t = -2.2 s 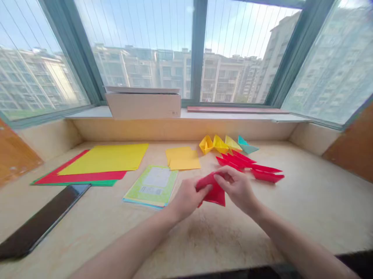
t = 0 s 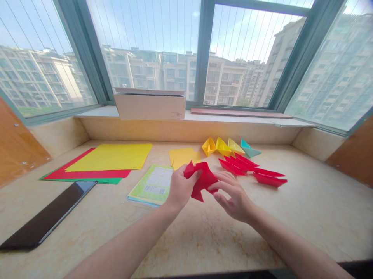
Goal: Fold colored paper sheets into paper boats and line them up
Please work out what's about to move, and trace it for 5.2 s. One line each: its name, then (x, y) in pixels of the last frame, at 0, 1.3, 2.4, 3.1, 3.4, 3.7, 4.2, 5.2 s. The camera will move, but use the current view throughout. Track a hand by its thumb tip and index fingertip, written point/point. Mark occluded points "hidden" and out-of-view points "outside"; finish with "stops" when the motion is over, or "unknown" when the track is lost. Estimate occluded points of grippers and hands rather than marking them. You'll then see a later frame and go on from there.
red folded paper boat: (202, 178) (211, 189) (202, 185) (204, 176) (206, 179) (204, 179) (204, 181) (206, 183)
left hand: (202, 170)/(198, 173) (213, 186)/(210, 180) (200, 182)/(200, 178) (203, 173)/(200, 169) (203, 170)/(204, 167) (200, 167)/(201, 167) (202, 173)/(202, 173) (204, 174)/(205, 177)
right hand: (214, 193)/(210, 194) (218, 181)/(212, 176) (211, 184)/(205, 182) (207, 167)/(204, 163) (212, 169)/(210, 165) (213, 173)/(209, 173) stops

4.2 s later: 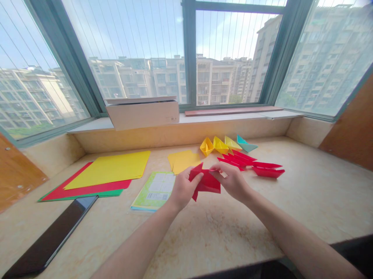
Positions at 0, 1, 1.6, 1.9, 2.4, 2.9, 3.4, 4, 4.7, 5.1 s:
red folded paper boat: (206, 181) (208, 183) (205, 182) (197, 173) (196, 173) (201, 171) (202, 173) (204, 174) (197, 178) (195, 177)
left hand: (203, 174)/(203, 174) (205, 175)/(206, 178) (205, 173)/(205, 175) (194, 166)/(194, 165) (194, 166)/(192, 168) (198, 169)/(199, 169) (201, 172)/(201, 169) (202, 172)/(202, 170) (193, 167)/(193, 170) (196, 168)/(193, 169)
right hand: (213, 172)/(210, 173) (212, 173)/(208, 173) (214, 167)/(206, 166) (209, 175)/(208, 162) (206, 175)/(206, 178) (208, 170)/(210, 167) (211, 172)/(207, 174) (208, 176)/(208, 177) (208, 184)/(197, 170) (207, 186)/(196, 170)

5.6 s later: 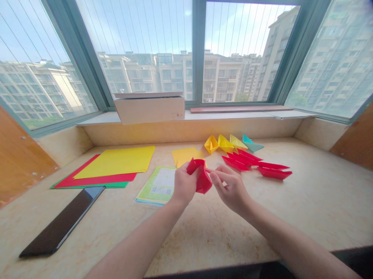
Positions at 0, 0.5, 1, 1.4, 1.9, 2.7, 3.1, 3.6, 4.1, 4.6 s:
red folded paper boat: (200, 175) (200, 175) (200, 178) (201, 178) (202, 178) (211, 170) (211, 169) (211, 172) (211, 174) (214, 179)
left hand: (204, 166)/(202, 169) (204, 165)/(204, 172) (198, 161)/(200, 166) (200, 161)/(199, 164) (200, 160)/(198, 162) (207, 166)/(204, 164) (205, 164)/(203, 161) (205, 165)/(204, 168) (201, 164)/(201, 169) (208, 172)/(208, 175)
right hand: (212, 175)/(205, 178) (209, 180)/(201, 165) (210, 180)/(200, 167) (211, 179)/(202, 167) (207, 178)/(201, 170) (218, 164)/(212, 158) (219, 162)/(213, 156) (219, 167)/(210, 162) (217, 167)/(211, 167) (215, 170)/(213, 174)

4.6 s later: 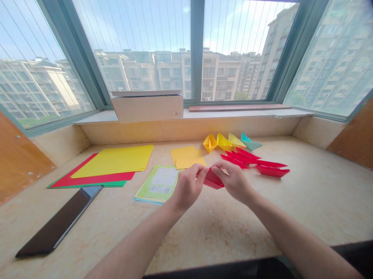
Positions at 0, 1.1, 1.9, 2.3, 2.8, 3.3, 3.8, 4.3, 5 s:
left hand: (206, 170)/(206, 174) (207, 171)/(208, 173) (207, 176)/(210, 164) (207, 177)/(211, 166) (211, 179)/(213, 167) (208, 176)/(209, 169) (202, 176)/(211, 172) (207, 171)/(211, 167) (199, 161)/(196, 164)
right hand: (213, 168)/(211, 172) (215, 167)/(214, 173) (216, 162)/(214, 168) (213, 166)/(209, 166) (212, 166)/(209, 165) (211, 169)/(209, 166) (210, 170)/(209, 168) (214, 166)/(214, 163) (206, 182)/(204, 165)

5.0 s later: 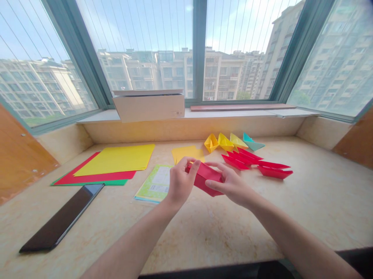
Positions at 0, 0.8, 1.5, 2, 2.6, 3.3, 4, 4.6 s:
red folded paper boat: (206, 178) (207, 168) (209, 179) (210, 179) (212, 181) (209, 175) (209, 165) (210, 166)
left hand: (200, 161)/(196, 164) (200, 162)/(198, 162) (208, 172)/(203, 176) (206, 167)/(205, 176) (209, 168)/(207, 177) (207, 166)/(201, 164) (201, 161)/(197, 158) (202, 164)/(198, 160)
right hand: (207, 183)/(205, 165) (215, 167)/(212, 158) (211, 173)/(208, 163) (215, 174)/(210, 163) (218, 172)/(208, 166) (215, 169)/(210, 165) (216, 167)/(210, 164) (221, 164)/(216, 163)

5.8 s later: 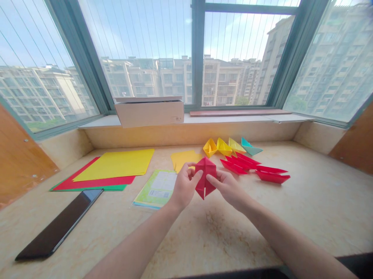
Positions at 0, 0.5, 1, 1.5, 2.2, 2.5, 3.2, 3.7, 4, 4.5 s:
left hand: (203, 171)/(198, 167) (204, 170)/(201, 168) (207, 178)/(211, 166) (201, 174)/(208, 163) (205, 179)/(202, 180) (203, 173)/(204, 180) (206, 178)/(199, 188) (202, 176)/(196, 188) (199, 173)/(194, 188) (200, 175)/(198, 183)
right hand: (207, 176)/(200, 177) (211, 174)/(202, 173) (206, 181)/(203, 178) (203, 183)/(202, 179) (214, 174)/(210, 168) (213, 176)/(210, 165) (215, 173)/(212, 176) (218, 174)/(220, 183) (218, 175)/(219, 183) (217, 171)/(215, 176)

